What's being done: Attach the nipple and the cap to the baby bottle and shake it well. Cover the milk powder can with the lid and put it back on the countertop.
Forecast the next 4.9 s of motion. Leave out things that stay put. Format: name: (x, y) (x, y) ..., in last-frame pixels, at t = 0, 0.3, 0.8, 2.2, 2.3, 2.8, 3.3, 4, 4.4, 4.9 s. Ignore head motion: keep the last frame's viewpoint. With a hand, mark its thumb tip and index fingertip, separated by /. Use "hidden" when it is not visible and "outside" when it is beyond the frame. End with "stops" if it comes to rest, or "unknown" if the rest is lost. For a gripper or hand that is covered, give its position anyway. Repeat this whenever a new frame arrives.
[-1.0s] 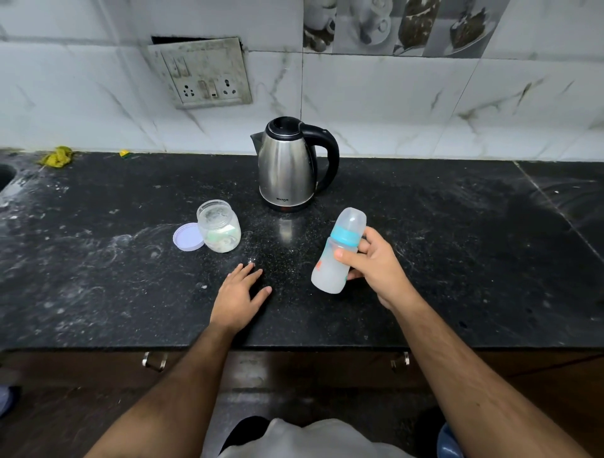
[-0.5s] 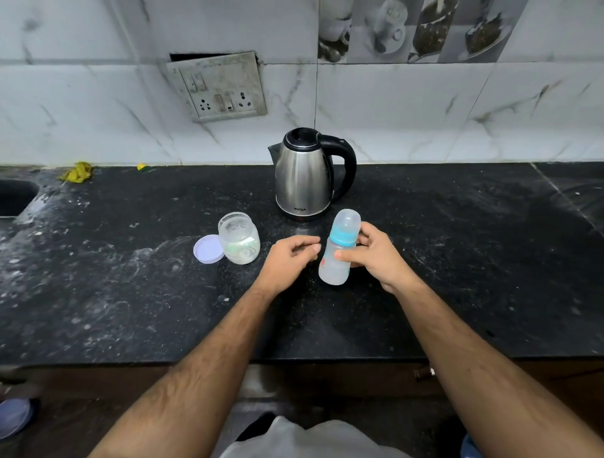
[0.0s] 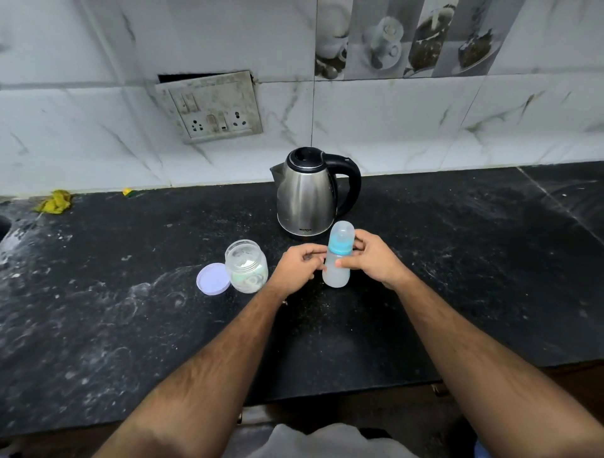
baby bottle with blue collar: (339, 255) (337, 238) (338, 231) stops
clear milk powder jar: (246, 267) (246, 267) (246, 267) (246, 267) (246, 267) (250, 268) (267, 283) (270, 273) (273, 276) (277, 267)
round lavender lid: (213, 279) (213, 279) (213, 279) (213, 279) (213, 278) (222, 277) (235, 242) (266, 241) (267, 247) (272, 239)
left hand: (321, 258)/(332, 249) (317, 247)/(329, 236) (324, 245)/(331, 230) (208, 289)/(207, 277) (210, 285)/(202, 265) (225, 291)/(220, 257) (229, 228)/(233, 239) (267, 245)/(259, 234) (270, 256)/(266, 247) (273, 230)/(264, 225)
right hand: (337, 268)/(340, 240) (336, 252)/(337, 228) (340, 246)/(338, 221) (248, 292)/(267, 250) (241, 293)/(265, 244) (240, 289)/(256, 253) (253, 295)/(272, 265) (256, 277)/(272, 258) (257, 282)/(279, 257) (258, 274)/(282, 246)

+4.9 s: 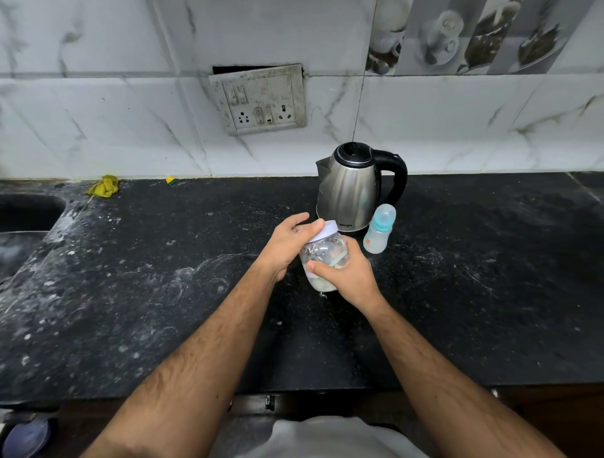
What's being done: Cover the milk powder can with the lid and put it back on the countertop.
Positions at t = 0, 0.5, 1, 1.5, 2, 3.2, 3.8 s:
clear milk powder jar: (325, 260) (326, 256) (331, 251) (334, 256) (327, 266) (326, 239) (327, 239)
round lavender lid: (319, 231) (321, 225) (328, 218) (334, 220) (326, 235) (326, 220) (327, 221)
left hand: (325, 223)/(312, 218) (337, 213)/(314, 207) (350, 218)/(324, 199) (351, 224)/(341, 207) (337, 225)/(323, 213) (315, 231)/(319, 225) (313, 235)/(303, 226)
right hand: (308, 265)/(330, 238) (309, 261)/(332, 236) (307, 269)/(339, 225) (310, 265)/(331, 231) (313, 281)/(325, 248) (328, 252)/(338, 226) (332, 256)/(342, 224)

